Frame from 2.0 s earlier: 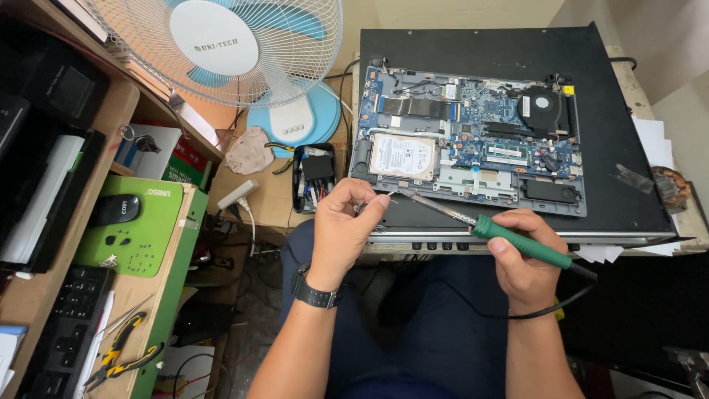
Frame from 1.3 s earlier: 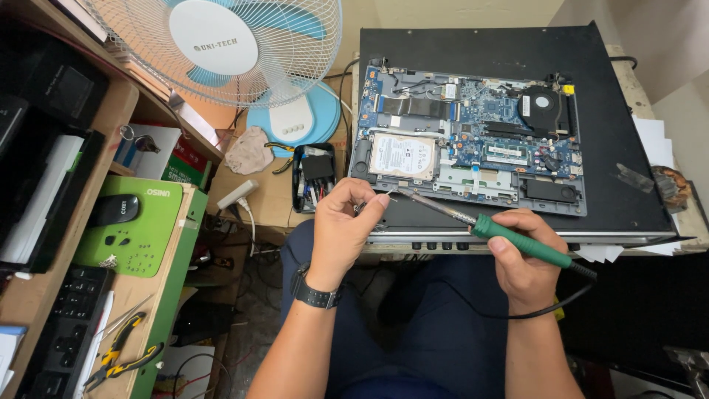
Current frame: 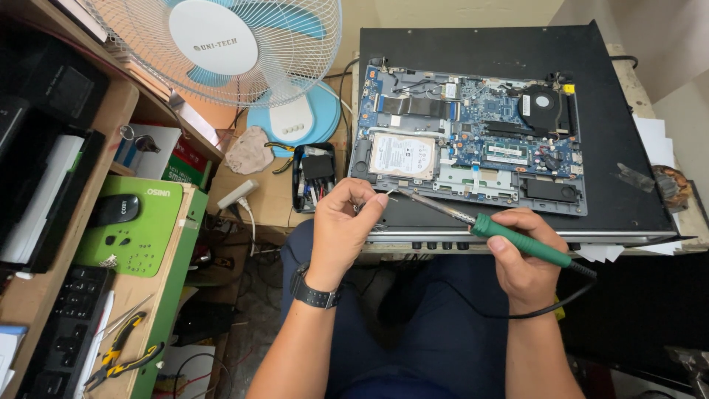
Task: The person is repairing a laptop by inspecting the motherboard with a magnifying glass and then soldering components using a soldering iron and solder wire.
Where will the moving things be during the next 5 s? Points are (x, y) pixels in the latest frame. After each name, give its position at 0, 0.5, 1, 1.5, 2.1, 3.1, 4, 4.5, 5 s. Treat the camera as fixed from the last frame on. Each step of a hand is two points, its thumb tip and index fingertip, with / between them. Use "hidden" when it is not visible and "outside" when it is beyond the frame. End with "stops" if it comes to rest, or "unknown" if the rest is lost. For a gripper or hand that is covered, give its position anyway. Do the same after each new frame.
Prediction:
thin silver solder wire: (374, 202) (375, 201) (375, 201) (375, 201) (364, 212) (370, 200) stops
left hand: (384, 196)/(377, 204) (385, 196)/(378, 204) (385, 195)/(378, 204) (383, 194)/(377, 203) (367, 191)/(361, 200) (382, 198)/(374, 208) stops

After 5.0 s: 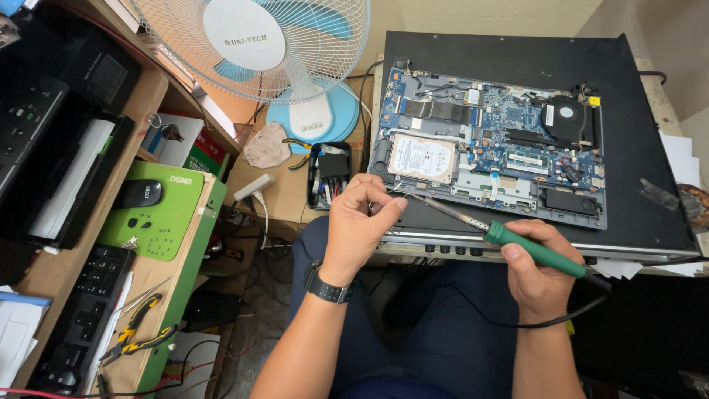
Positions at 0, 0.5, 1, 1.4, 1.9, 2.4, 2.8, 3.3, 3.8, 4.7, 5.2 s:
green-handled soldering iron: (500, 234) (498, 235) (498, 235) (499, 235) (502, 235) (531, 220) (504, 203) (517, 184) (524, 193) (510, 195) (506, 197)
thin silver solder wire: (389, 203) (387, 201) (387, 201) (388, 202) (386, 205) (394, 217) (421, 236) (418, 228) (425, 228) (401, 230) (383, 230)
left hand: (402, 202)/(393, 210) (402, 203)/(394, 207) (403, 203)/(396, 206) (403, 203)/(396, 206) (402, 205)/(392, 209) (400, 221)/(394, 221) (426, 243)/(419, 226) (429, 241)/(427, 220) (426, 239)/(424, 241) (400, 213)/(402, 223) (384, 197)/(379, 213)
right hand: (508, 243)/(510, 226) (504, 242)/(509, 228) (504, 242)/(510, 228) (503, 242)/(509, 228) (507, 242)/(512, 229) (545, 247)/(543, 219) (442, 242)/(480, 229) (453, 216)/(493, 203) (454, 218)/(487, 211) (446, 224)/(475, 213) (452, 223)/(473, 215)

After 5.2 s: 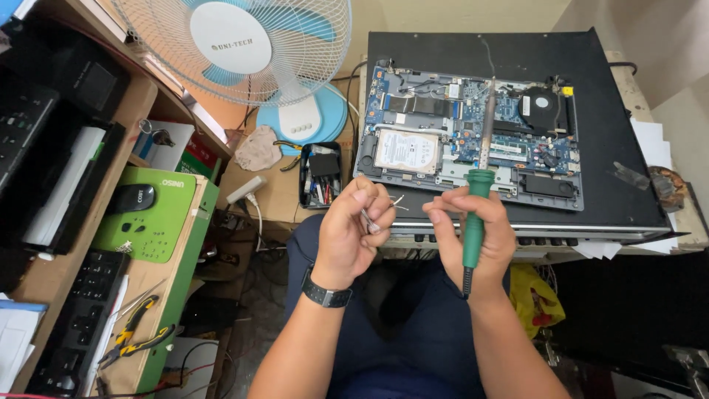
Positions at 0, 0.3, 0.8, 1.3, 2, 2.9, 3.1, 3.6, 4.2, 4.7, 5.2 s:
green-handled soldering iron: (481, 183) (473, 188) (493, 198) (541, 207) (456, 210) (460, 207) (476, 208) (502, 203) (500, 196) stops
thin silver solder wire: (368, 221) (364, 219) (401, 226) (394, 185) (395, 220) (382, 165) (382, 169) (369, 181) stops
left hand: (367, 189)/(364, 205) (363, 188)/(360, 201) (403, 195)/(397, 208) (411, 185)/(406, 201) (388, 190)/(383, 203) (381, 174)/(379, 185) (377, 179)/(375, 188) (363, 189)/(360, 194) (368, 188)/(365, 193) (373, 191)/(370, 198) (371, 192)/(368, 198)
right hand: (432, 211)/(451, 201) (434, 216)/(448, 209) (461, 225)/(473, 218) (532, 237)/(534, 216) (409, 237)/(433, 226) (413, 230)/(432, 218) (469, 238)/(480, 207) (526, 210)/(510, 189) (519, 188)/(507, 190) (519, 189)/(508, 190) (515, 189)/(501, 191)

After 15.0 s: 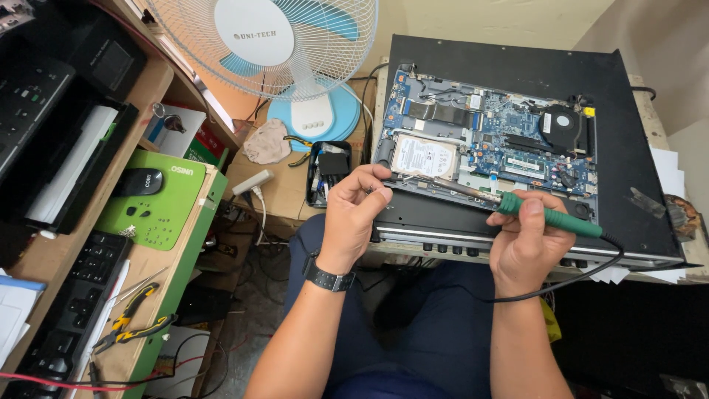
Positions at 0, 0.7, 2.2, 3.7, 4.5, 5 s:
green-handled soldering iron: (513, 204) (515, 211) (509, 213) (507, 213) (594, 234) outside
thin silver solder wire: (388, 183) (378, 182) (382, 182) (381, 183) (401, 185) (475, 169)
left hand: (391, 190)/(384, 197) (378, 183)/(374, 192) (380, 184)/(376, 192) (381, 185)/(375, 192) (394, 187)/(393, 197) (501, 167)/(488, 182)
right hand: (534, 201)/(523, 198) (540, 203)/(525, 207) (531, 201)/(514, 212) (529, 200)/(513, 211) (631, 248)/(609, 231) outside

